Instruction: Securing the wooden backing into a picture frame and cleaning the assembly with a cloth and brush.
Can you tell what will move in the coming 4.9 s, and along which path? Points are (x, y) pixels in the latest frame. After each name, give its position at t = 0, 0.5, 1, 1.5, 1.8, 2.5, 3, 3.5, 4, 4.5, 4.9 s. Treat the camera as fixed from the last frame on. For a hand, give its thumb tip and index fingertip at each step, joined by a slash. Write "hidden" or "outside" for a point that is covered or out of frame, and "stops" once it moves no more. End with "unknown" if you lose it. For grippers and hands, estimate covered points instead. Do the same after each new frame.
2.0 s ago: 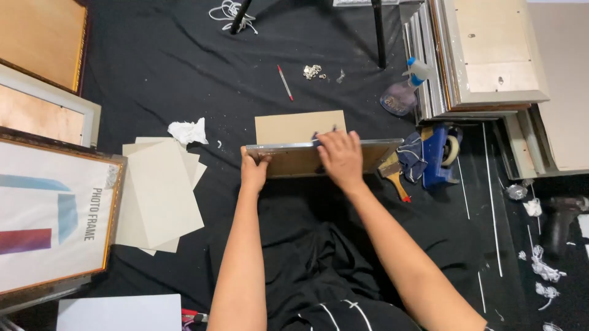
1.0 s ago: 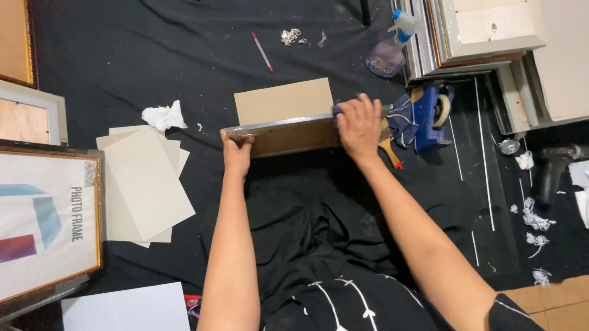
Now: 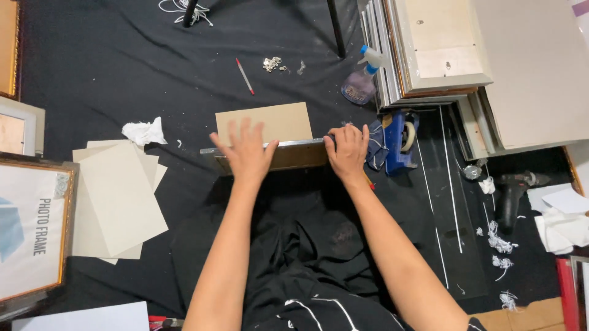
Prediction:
silver picture frame with wooden backing: (283, 155) (287, 154) (286, 144) (281, 132) (274, 139) stops
dark blue wiping cloth: (337, 137) (347, 147) (345, 150) (305, 94) (295, 100) (290, 100) (276, 100) (236, 81) (316, 99) (307, 158) (290, 130)
left hand: (274, 144)/(261, 124) (298, 148)/(291, 142) (289, 132)/(280, 128) (251, 137)/(249, 137) (243, 129)/(234, 127) (241, 103)/(241, 110) (238, 103)/(237, 110) (237, 105)/(239, 112) (238, 105)/(237, 112) (220, 111)/(220, 116) (209, 153)/(211, 152)
right hand: (323, 137)/(330, 133) (371, 130)/(360, 126) (360, 126)/(359, 122) (288, 79)/(299, 68) (279, 86)/(288, 75) (299, 80)/(298, 71) (278, 82)/(278, 72) (231, 92)/(226, 79) (332, 92)/(334, 79) (306, 136)/(312, 127) (281, 123)/(281, 113)

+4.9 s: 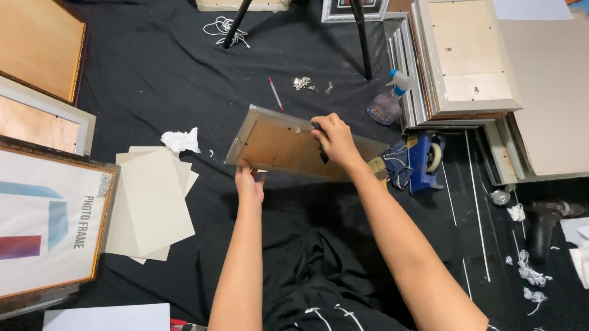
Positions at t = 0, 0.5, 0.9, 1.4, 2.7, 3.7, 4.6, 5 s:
silver picture frame with wooden backing: (302, 148) (304, 161) (307, 164) (308, 162) (304, 163) (313, 166) (329, 139) (309, 149)
dark blue wiping cloth: (319, 138) (300, 148) (368, 138) (255, 141) (354, 137) (366, 152) (372, 103) (325, 108)
left hand: (240, 157)/(241, 157) (241, 138)/(243, 141) (244, 139)/(245, 149) (242, 140)/(246, 148) (249, 138)/(241, 146) (260, 146)/(253, 128) (304, 126)/(303, 130) (277, 139)/(280, 145)
right hand: (311, 131)/(312, 122) (294, 148)/(294, 139) (366, 142)/(367, 133) (241, 151)/(243, 138) (345, 138)/(347, 134) (384, 136)/(379, 139) (358, 95)/(369, 86) (308, 105)/(322, 93)

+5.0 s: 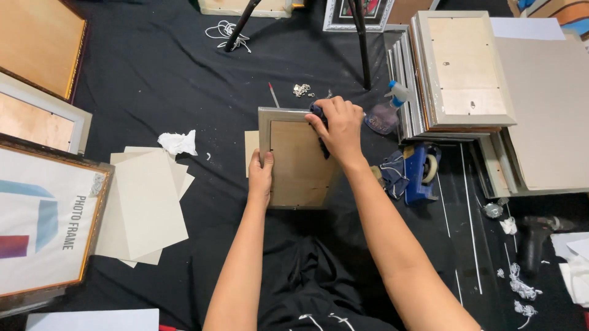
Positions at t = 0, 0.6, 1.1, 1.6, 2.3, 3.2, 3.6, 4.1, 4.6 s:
silver picture frame with wooden backing: (302, 159) (303, 163) (304, 163) (303, 165) (295, 160) (289, 174) (296, 174) (305, 171) (308, 169)
dark blue wiping cloth: (319, 120) (309, 129) (263, 110) (284, 112) (320, 176) (347, 209) (361, 186) (369, 178) (339, 169)
left hand: (270, 148)/(273, 154) (276, 143)/(270, 147) (274, 148)/(271, 153) (273, 148)/(269, 155) (267, 146)/(260, 151) (251, 186)/(257, 200) (270, 195)/(274, 200) (283, 195)/(280, 203) (278, 201)/(252, 184)
right hand: (303, 116)/(316, 105) (303, 113)/(308, 103) (254, 125)/(258, 107) (274, 121)/(279, 110) (329, 172)/(339, 155) (349, 183)/(351, 184) (351, 182)/(356, 183) (368, 181)/(373, 168) (340, 182)/(342, 166)

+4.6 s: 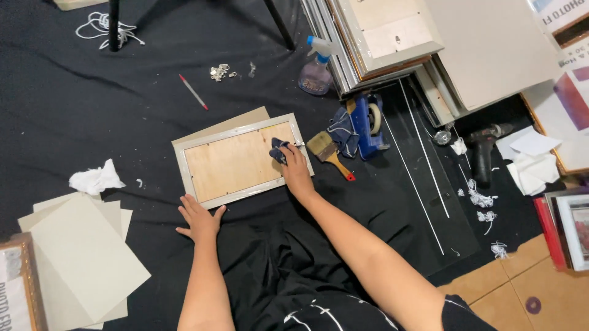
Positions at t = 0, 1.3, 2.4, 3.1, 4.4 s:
dark blue wiping cloth: (279, 151) (258, 133) (251, 126) (203, 145) (182, 164)
right hand: (284, 164)/(280, 147) (261, 144)/(253, 127) (255, 137)/(251, 120) (213, 155)/(200, 142) (194, 171)/(178, 159)

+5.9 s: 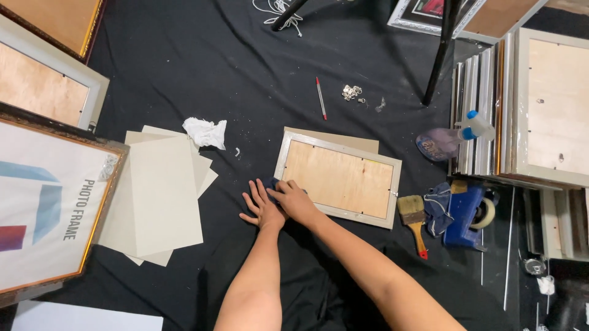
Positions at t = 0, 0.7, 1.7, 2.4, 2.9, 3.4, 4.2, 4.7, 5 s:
dark blue wiping cloth: (274, 187) (326, 205) (388, 220) (393, 208) (393, 186) (395, 176) (348, 185) (294, 192) (297, 151)
left hand: (276, 198)/(259, 179) (301, 215)/(265, 182) (292, 201)/(267, 189) (300, 212)/(272, 172) (297, 214)/(271, 174) (298, 212)/(272, 173) (232, 175)/(233, 165) (294, 222)/(269, 185) (287, 222)/(263, 184)
right hand: (282, 201)/(269, 192) (326, 218)/(315, 207) (385, 228)/(393, 212) (393, 214)/(398, 200) (394, 192)/(399, 177) (397, 180)/(401, 167) (350, 194)/(342, 180) (295, 211)/(283, 199) (302, 160)/(291, 149)

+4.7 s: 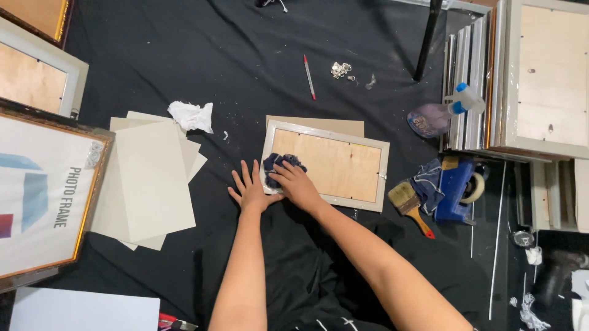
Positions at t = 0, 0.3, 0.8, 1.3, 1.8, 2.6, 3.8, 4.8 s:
dark blue wiping cloth: (281, 167) (283, 125) (271, 133) (312, 163) (157, 317) (382, 191) (295, 167) (326, 126)
left hand: (282, 197)/(256, 161) (276, 197)/(250, 160) (276, 194)/(249, 158) (278, 196)/(253, 157) (288, 200)/(283, 172) (271, 183)/(260, 170) (287, 202)/(260, 160) (279, 199)/(255, 158)
right hand: (283, 186)/(270, 174) (288, 135)/(277, 124) (279, 145)/(266, 136) (317, 173)/(313, 162) (174, 291)/(139, 288) (391, 189)/(400, 172) (293, 185)/(288, 164) (335, 131)/(346, 118)

